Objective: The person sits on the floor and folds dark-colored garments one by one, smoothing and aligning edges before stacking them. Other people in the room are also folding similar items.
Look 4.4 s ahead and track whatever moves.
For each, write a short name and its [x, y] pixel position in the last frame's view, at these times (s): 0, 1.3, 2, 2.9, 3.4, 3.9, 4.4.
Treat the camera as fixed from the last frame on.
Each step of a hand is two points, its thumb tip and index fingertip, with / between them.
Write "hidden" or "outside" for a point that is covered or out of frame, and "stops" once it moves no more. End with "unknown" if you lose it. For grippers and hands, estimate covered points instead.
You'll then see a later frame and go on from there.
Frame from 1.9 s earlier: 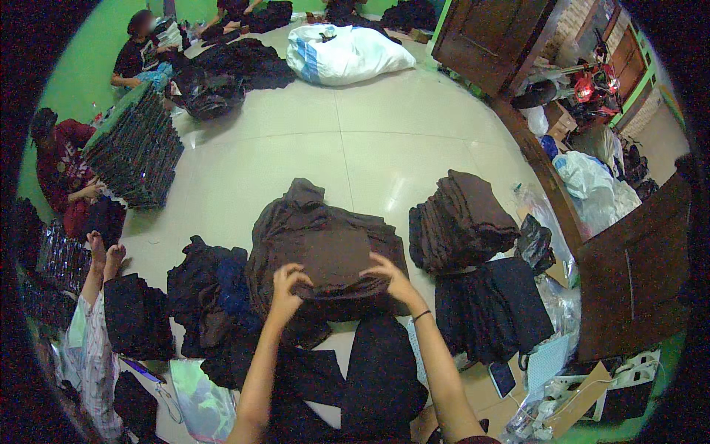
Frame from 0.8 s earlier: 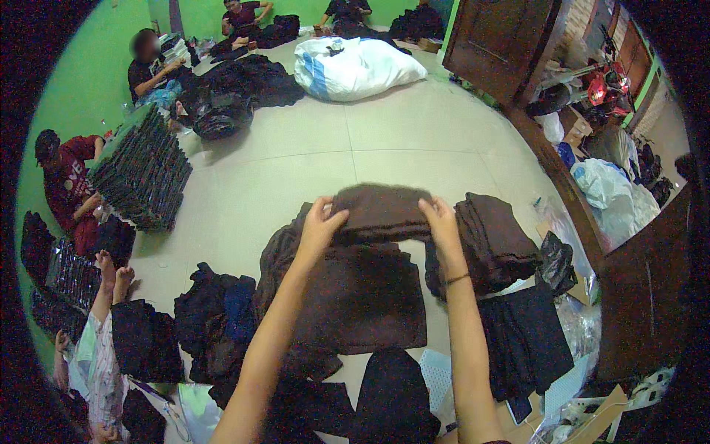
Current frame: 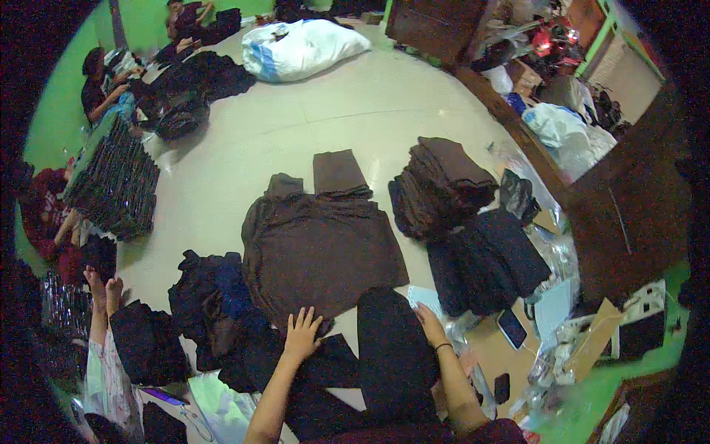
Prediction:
brown garment: [324, 255] [324, 255] [324, 255] [317, 250] [319, 250] [317, 242] [318, 241]
pile of unfolded brown garments: [322, 251] [322, 251] [322, 251] [316, 248] [317, 247] [315, 240] [316, 236]
light blue sticker sheet: [424, 300] [424, 300] [418, 308] [413, 307] [477, 351] stops
left hand: [319, 340]/[320, 317] [317, 346]/[305, 339] [316, 346]/[308, 343] [296, 308]/[280, 307] [294, 309]/[290, 304] [295, 298]/[289, 294] [287, 273]/[292, 270]
right hand: [415, 314]/[415, 308] [397, 341]/[396, 329] [416, 332]/[436, 330] [420, 325]/[426, 315] [493, 367]/[493, 363] [488, 377]/[497, 367] [502, 384]/[504, 374]

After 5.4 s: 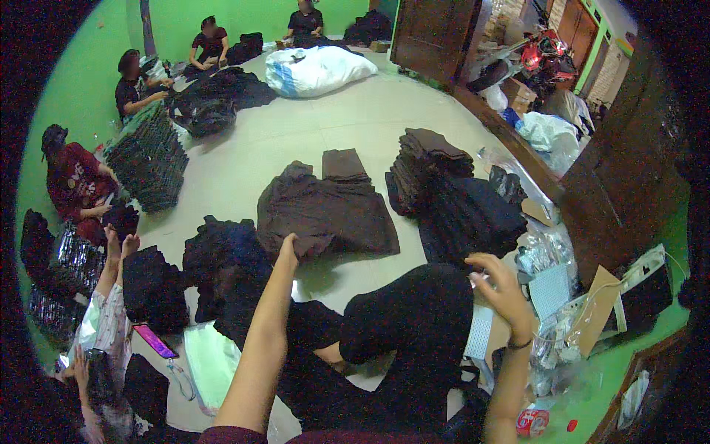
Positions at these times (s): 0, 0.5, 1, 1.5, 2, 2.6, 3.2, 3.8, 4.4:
brown garment: [325, 215] [322, 215] [329, 243] [330, 250] [330, 250] [330, 250] [332, 248] [333, 245] [332, 256]
pile of unfolded brown garments: [324, 213] [321, 212] [327, 239] stops
left hand: [294, 234]/[297, 233] [290, 239]/[295, 242] [294, 308]/[281, 317] [313, 271]/[305, 250] [293, 270]/[292, 255] [305, 222]/[298, 205] [303, 219]/[294, 204] [287, 201]/[285, 199] [300, 242]/[302, 225]
right hand: [472, 277]/[470, 260] [348, 266]/[347, 233] [383, 267]/[374, 259] [352, 241]/[351, 234] [319, 352]/[307, 352] [354, 242]/[353, 239] [379, 218]/[379, 221] [389, 232]/[391, 226] [374, 238]/[385, 216]

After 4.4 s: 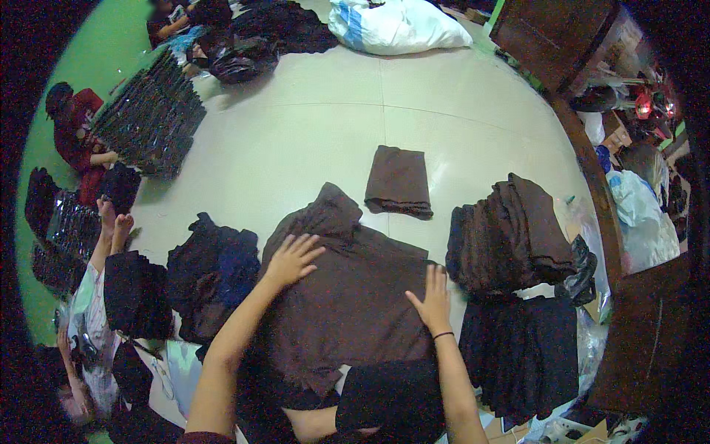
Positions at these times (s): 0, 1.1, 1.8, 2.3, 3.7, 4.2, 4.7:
brown garment: [349, 302] [349, 298] [345, 303] [353, 298] [364, 300] [354, 311] [354, 314]
left hand: [315, 270]/[323, 248] [311, 375]/[314, 363] [284, 350]/[281, 339] [299, 287]/[289, 268] [320, 228]/[316, 210] [300, 271]/[302, 264] [306, 290]/[307, 267]
right hand: [409, 293]/[434, 267] [387, 348]/[388, 344] [404, 335]/[403, 332] [426, 322]/[436, 312] [432, 286]/[434, 273] [439, 306]/[440, 305] [434, 307]/[437, 292]

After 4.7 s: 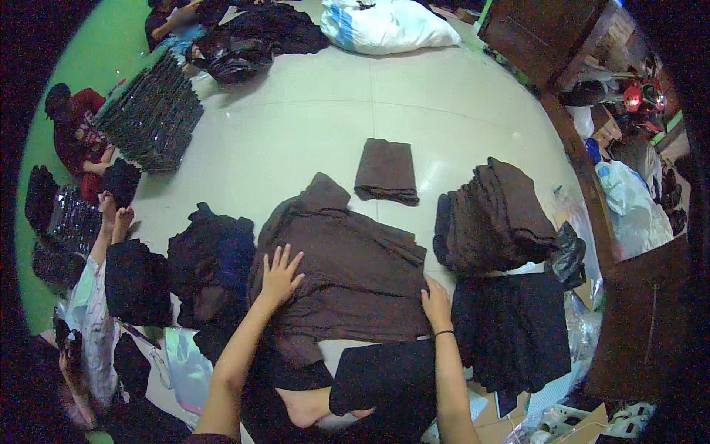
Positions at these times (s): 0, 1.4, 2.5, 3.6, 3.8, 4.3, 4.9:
brown garment: [346, 297] [305, 298] [303, 305] [302, 303] [301, 304] [299, 334] [349, 317]
left hand: [300, 274]/[300, 253] [273, 323]/[265, 316] [272, 304]/[273, 296] [273, 308]/[270, 306] [279, 309]/[277, 304] [291, 316]/[291, 296] [313, 299]/[321, 281]
right hand: [424, 291]/[426, 276] [292, 307]/[297, 276] unknown

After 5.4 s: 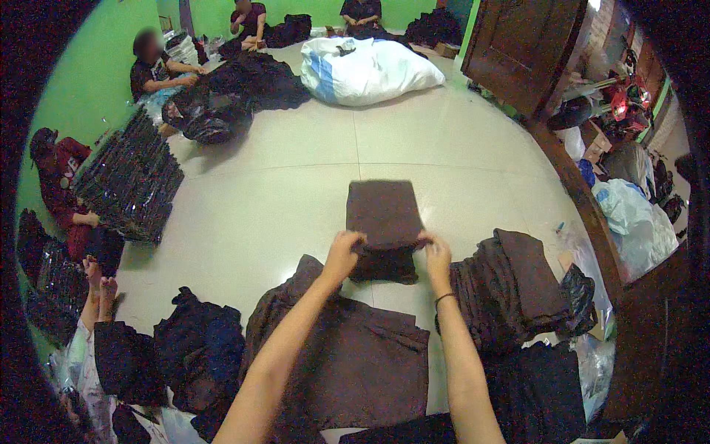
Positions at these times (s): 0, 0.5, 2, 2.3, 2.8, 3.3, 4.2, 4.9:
brown garment: [384, 214] [381, 243] stops
brown garment: [346, 361] [346, 361] [346, 361] [325, 381] [333, 366] [330, 376] [334, 375] [336, 383]
left hand: [359, 254]/[365, 242] [359, 304]/[363, 283] outside [283, 426]/[271, 423] outside [314, 436]/[316, 425] [283, 373]/[284, 369] [260, 378]/[250, 369]
right hand: [426, 248]/[420, 240] [411, 293]/[409, 277] [363, 419]/[364, 401] [368, 422]/[370, 404] [399, 407]/[403, 396] [374, 410]/[381, 403] [414, 386]/[420, 379] [414, 376]/[424, 366]

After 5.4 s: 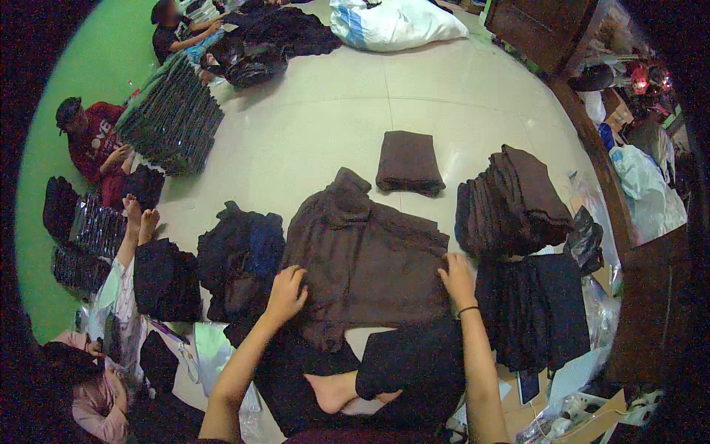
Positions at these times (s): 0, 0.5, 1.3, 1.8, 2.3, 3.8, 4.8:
brown garment: [369, 277] [375, 275] [370, 284] [365, 294] [372, 294] [348, 293] [415, 145]
left hand: [304, 287]/[302, 269] [336, 204]/[329, 199] [322, 275]/[319, 252] [299, 303]/[291, 293] [331, 302]/[326, 291] [314, 301]/[308, 303] [376, 154]/[380, 142]
right hand: [440, 274]/[446, 260] [438, 255]/[438, 247] [433, 287]/[430, 267] [432, 302]/[438, 297] [444, 284]/[451, 279] [317, 307]/[319, 276] [455, 149]/[450, 135]

